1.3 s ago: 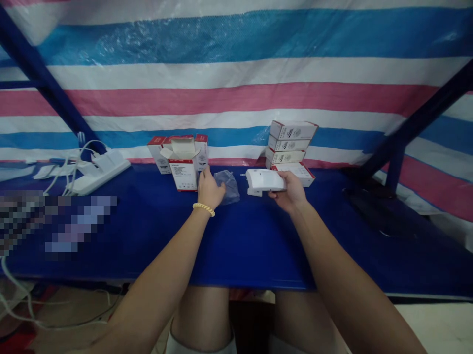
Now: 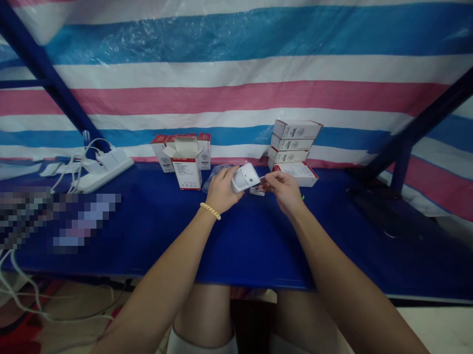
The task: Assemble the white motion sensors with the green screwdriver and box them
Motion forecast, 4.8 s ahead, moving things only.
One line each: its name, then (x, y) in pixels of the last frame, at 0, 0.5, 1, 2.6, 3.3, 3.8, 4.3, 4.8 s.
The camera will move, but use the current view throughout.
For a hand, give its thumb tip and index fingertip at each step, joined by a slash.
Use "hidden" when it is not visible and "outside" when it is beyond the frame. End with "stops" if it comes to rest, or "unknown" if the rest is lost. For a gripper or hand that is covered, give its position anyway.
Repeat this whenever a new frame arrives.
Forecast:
white motion sensor: (245, 178) (240, 178) (241, 179) (245, 182) (250, 187) (253, 182) (251, 190) (231, 184)
left hand: (243, 192)/(241, 166) (232, 189)/(238, 167) (229, 189)/(239, 167) (239, 193)/(240, 172) (254, 206)/(240, 183) (254, 197)/(243, 178) (250, 204)/(245, 183) (225, 187)/(225, 173)
right hand: (264, 173)/(266, 179) (278, 171)/(279, 175) (344, 171)/(343, 173) (350, 165)/(337, 168) (263, 181)/(258, 180) (276, 167)/(264, 174) (300, 166)/(299, 166) (337, 170)/(337, 168)

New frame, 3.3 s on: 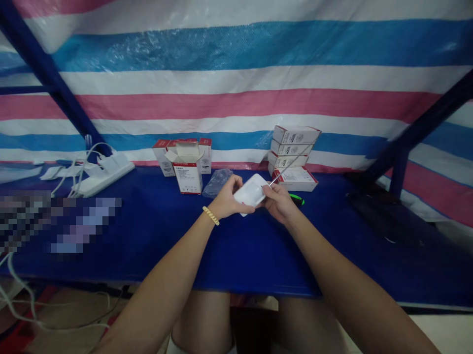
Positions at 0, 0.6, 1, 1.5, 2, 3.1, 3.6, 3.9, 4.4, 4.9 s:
white motion sensor: (251, 192) (253, 187) (251, 195) (232, 189) (246, 196) (258, 190) (249, 187) (251, 192) (246, 207) (248, 205)
left hand: (254, 210)/(240, 188) (255, 201)/(243, 182) (250, 208)/(245, 188) (225, 191)/(225, 178) (239, 193)/(239, 184) (262, 205)/(250, 181) (258, 197)/(242, 182) (254, 188)/(244, 179) (227, 174)/(225, 181) (251, 222)/(251, 186)
right hand: (263, 186)/(258, 185) (276, 172)/(265, 179) (299, 171)/(298, 171) (335, 175)/(336, 173) (273, 174)/(262, 180) (252, 189)/(253, 183) (250, 201)/(249, 180) (249, 209)/(246, 185) (253, 217)/(244, 199) (247, 208)/(245, 200)

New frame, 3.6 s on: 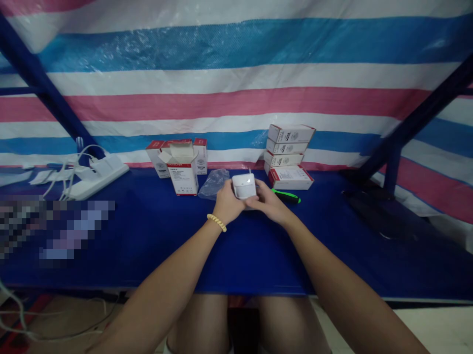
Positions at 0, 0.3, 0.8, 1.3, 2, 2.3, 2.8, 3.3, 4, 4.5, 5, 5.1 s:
white motion sensor: (245, 187) (247, 192) (242, 207) (244, 205) (235, 202) (235, 202) (235, 205) (235, 203) (234, 202) (235, 205) (229, 200) (227, 199)
green and black screwdriver: (277, 192) (277, 192) (277, 192) (277, 192) (275, 190) (282, 172) (281, 192) (282, 191) (280, 192) (281, 192) (272, 191) (270, 191)
left hand: (254, 197)/(237, 182) (250, 188)/(239, 179) (222, 175)/(221, 181) (248, 222)/(248, 186) (243, 215)/(236, 191) (248, 215)/(239, 189) (245, 218)/(238, 200) (244, 214)/(238, 197) (244, 214)/(237, 197) (242, 217)/(238, 199) (238, 210)/(231, 195) (235, 208)/(229, 193)
right hand: (246, 201)/(245, 180) (245, 209)/(242, 185) (249, 217)/(240, 199) (243, 208)/(242, 200) (278, 197)/(281, 193) (289, 172)/(294, 173) (290, 180)/(294, 181) stops

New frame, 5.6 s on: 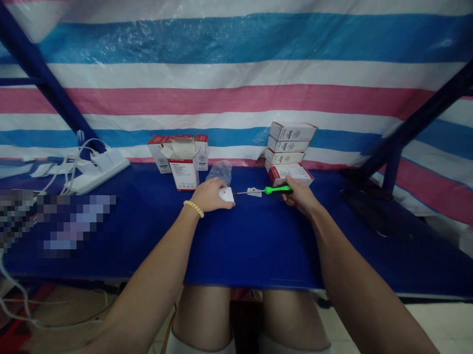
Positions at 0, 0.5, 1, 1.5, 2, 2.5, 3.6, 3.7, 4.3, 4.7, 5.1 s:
right hand: (284, 175)/(279, 183) (282, 176)/(277, 186) (283, 185)/(286, 177) (285, 173)/(281, 183) (286, 185)/(286, 177) (283, 183)/(285, 178) (287, 176)/(283, 179) (290, 171)/(282, 183) (286, 184)/(287, 177) (286, 180)/(286, 177) (288, 173)/(284, 181)

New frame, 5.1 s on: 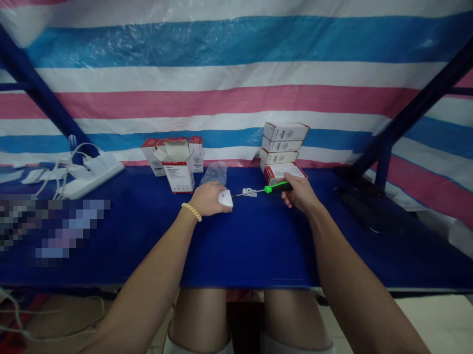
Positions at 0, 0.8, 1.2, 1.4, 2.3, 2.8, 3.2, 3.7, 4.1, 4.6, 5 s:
green and black screwdriver: (268, 189) (270, 186) (278, 187) (279, 188) (281, 186) (278, 187) (273, 184) (268, 182) stops
right hand: (282, 173)/(279, 181) (281, 175)/(282, 176) (288, 176)/(287, 174) (290, 176)/(292, 176) (293, 174)/(297, 177) (290, 174)/(295, 176) (288, 176)/(293, 172) (285, 176)/(290, 170) (283, 169)/(283, 174) (284, 168)/(283, 174) (281, 175)/(284, 172)

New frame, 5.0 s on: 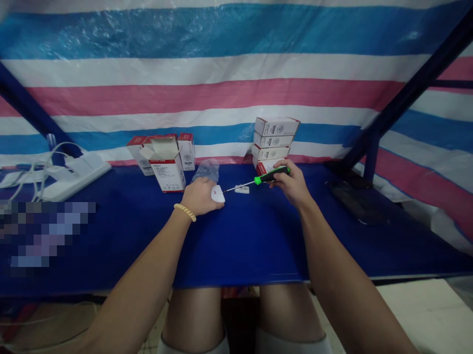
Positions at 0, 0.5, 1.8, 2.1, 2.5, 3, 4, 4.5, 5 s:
white motion sensor: (217, 194) (218, 195) (219, 194) (220, 194) (222, 194) (228, 196) (231, 197) (231, 199) (232, 203)
green and black screwdriver: (258, 180) (260, 180) (263, 180) (273, 172) (254, 182) stops
left hand: (222, 204)/(216, 189) (223, 206)/(218, 190) (225, 205)/(220, 187) (226, 206)/(223, 185) (229, 207)/(227, 185) (236, 207)/(232, 188) (240, 204)/(233, 190) (237, 208)/(231, 194) (240, 215)/(234, 196)
right hand: (272, 170)/(275, 167) (275, 166)/(277, 166) (277, 174)/(281, 168) (285, 168)/(292, 167) (261, 191)/(265, 184) (236, 191)/(236, 195) (240, 197)/(239, 197) (240, 201)/(239, 200) (246, 202)/(246, 202)

